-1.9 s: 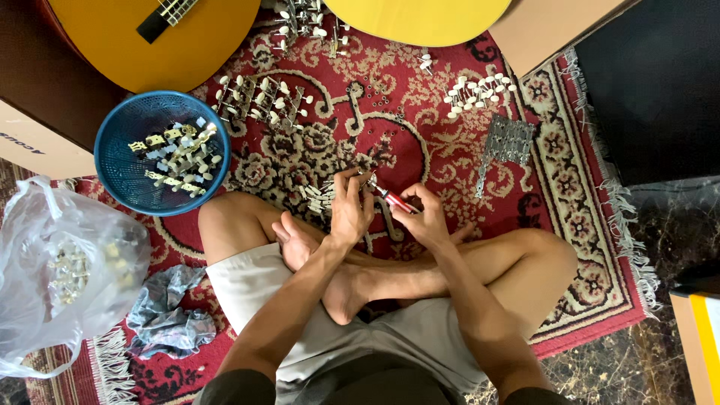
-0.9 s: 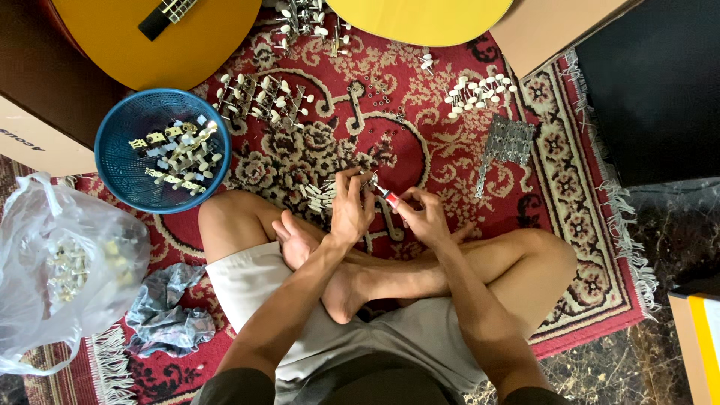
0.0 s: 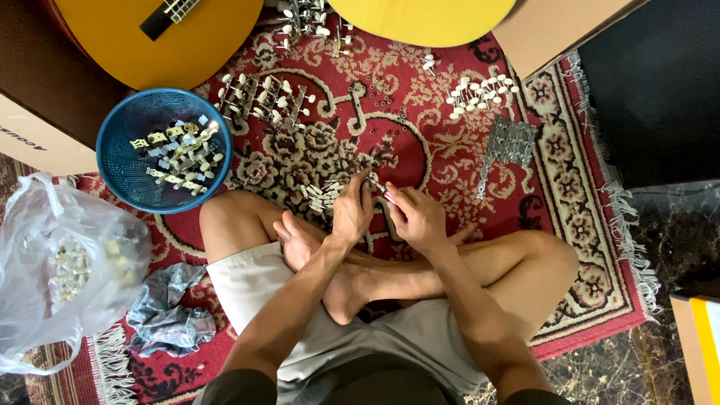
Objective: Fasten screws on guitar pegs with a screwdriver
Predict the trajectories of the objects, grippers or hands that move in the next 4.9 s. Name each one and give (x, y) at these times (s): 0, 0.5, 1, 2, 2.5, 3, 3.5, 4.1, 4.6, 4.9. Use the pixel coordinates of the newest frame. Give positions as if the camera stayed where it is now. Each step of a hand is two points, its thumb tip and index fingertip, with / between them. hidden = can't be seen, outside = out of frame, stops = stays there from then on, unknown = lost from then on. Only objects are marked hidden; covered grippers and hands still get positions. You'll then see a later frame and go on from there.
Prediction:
screwdriver with stars-and-stripes handle: (389, 197) (389, 197) (399, 200) (397, 208) (400, 207) (420, 192) (413, 187) (417, 207) stops
metal guitar tuner plate: (368, 183) (371, 185) (375, 185) (379, 195) (380, 194) (361, 172) (361, 173) (360, 164) (364, 167) (364, 171)
tuning key with white knob: hidden hidden hidden hidden hidden hidden hidden hidden (492, 108) (483, 121)
left hand: (367, 188)/(371, 171) (367, 192)/(374, 173) (369, 189)/(377, 175) (378, 196)/(390, 182) (377, 198)/(389, 181) (360, 170)/(367, 168) (357, 174)/(368, 171) (357, 165)/(365, 161) (360, 166)/(370, 162) (362, 179)/(372, 163)
right hand: (391, 203)/(386, 189) (384, 202)/(380, 189) (391, 201)/(387, 188) (399, 213)/(386, 198) (397, 209)/(388, 194) (406, 196)/(409, 184) (415, 174)/(423, 167) (487, 110)/(489, 108) (478, 114)/(488, 106) (476, 127)/(494, 106)

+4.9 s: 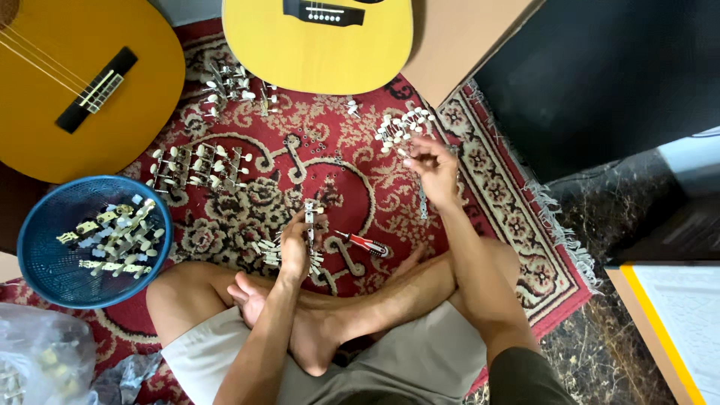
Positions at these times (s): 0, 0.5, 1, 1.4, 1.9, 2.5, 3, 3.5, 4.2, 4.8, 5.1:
metal guitar tuner plate: (309, 218) (323, 224) (328, 228) (336, 230) (338, 227) (338, 222) (334, 222) (336, 224) (332, 224) (258, 208) (216, 210)
tuning key with white knob: (404, 154) (380, 206) (351, 229) (347, 232) (346, 232) (345, 232) (342, 233) (342, 234) (339, 233) (270, 214) (231, 216)
left hand: (308, 226)/(315, 209) (324, 230)/(319, 210) (331, 233)/(329, 221) (339, 237)/(338, 226) (339, 234)/(343, 228) (334, 235)/(339, 234) (325, 232)/(338, 233) (330, 234)/(340, 242) (332, 232)/(341, 240) (255, 221)/(268, 227) (220, 223)/(234, 228)
right hand: (400, 161)/(410, 140) (373, 214)/(384, 207) (351, 228)/(347, 220) (342, 232)/(340, 228) (344, 232)/(340, 226) (340, 233)/(342, 227) (339, 236)/(343, 233) (343, 236)/(344, 235) (341, 233)/(342, 237) (345, 227)/(344, 227) (284, 228)/(287, 225)

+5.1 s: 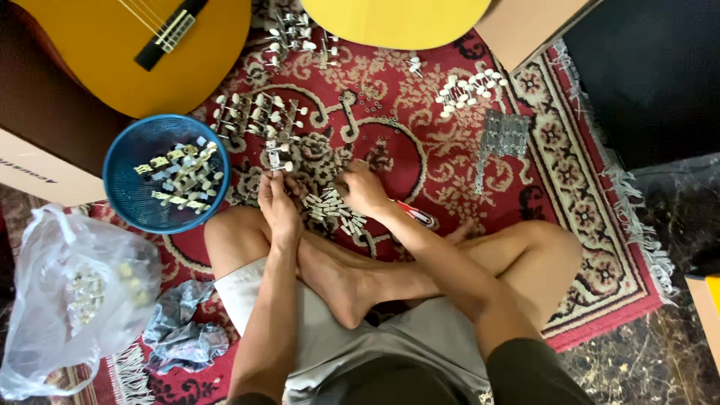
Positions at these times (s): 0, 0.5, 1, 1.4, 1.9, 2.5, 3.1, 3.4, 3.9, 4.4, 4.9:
metal guitar tuner plate: (273, 159) (293, 158) (370, 182) (377, 188) (379, 192) (376, 191) (358, 180) (357, 179) (354, 181) (366, 184) (366, 181)
tuning key with white knob: (287, 166) (305, 162) (379, 185) (385, 191) (390, 195) (387, 195) (369, 181) (368, 178) (365, 177) (377, 182) (378, 180)
left hand: (276, 172)/(288, 178) (296, 169)/(305, 175) (371, 194)/(371, 188) (377, 200)/(377, 196) (382, 202)/(377, 197) (380, 203)/(376, 189) (360, 191)/(357, 182) (361, 188)/(356, 180) (358, 186)/(352, 178) (369, 194)/(364, 183) (368, 198)/(362, 188)
right hand: (334, 185)/(338, 183) (330, 189)/(328, 177) (391, 187)/(390, 180) (378, 195)/(378, 190) (381, 202)/(377, 196) (377, 199)/(376, 195) (402, 127)/(404, 122) (397, 128)/(401, 122) (412, 172)/(413, 168) (380, 193)/(379, 189) (375, 191)/(376, 186)

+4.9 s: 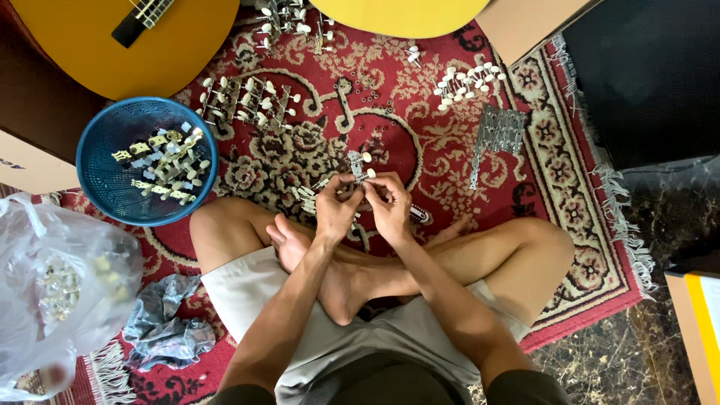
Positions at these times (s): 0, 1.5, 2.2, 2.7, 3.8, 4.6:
right hand: (367, 184)/(368, 180) (388, 170)/(385, 173) (398, 167)/(402, 160) (399, 171)/(404, 169) (401, 173)/(407, 171) (369, 190)/(366, 183)

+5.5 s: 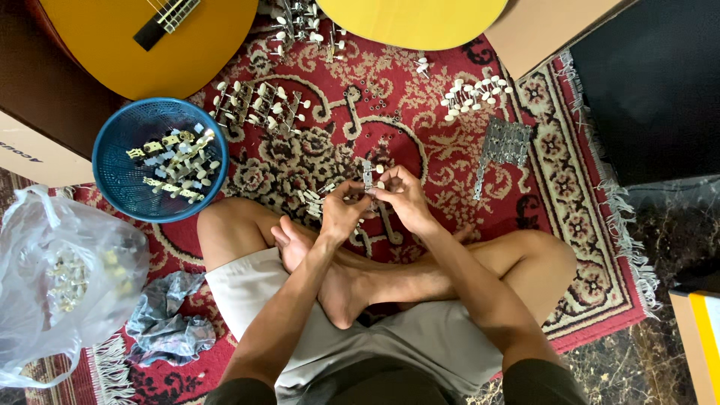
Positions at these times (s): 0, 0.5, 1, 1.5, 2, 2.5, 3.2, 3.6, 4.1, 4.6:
screwdriver with stars-and-stripes handle: hidden (401, 210) (391, 209) (387, 210) (387, 211) (384, 218) stops
right hand: (373, 192)/(383, 180) (407, 226)/(408, 209) (406, 216)/(399, 201) (405, 214)/(397, 201) (402, 215)/(396, 200) (397, 220)/(398, 210) (389, 222)/(397, 213) stops

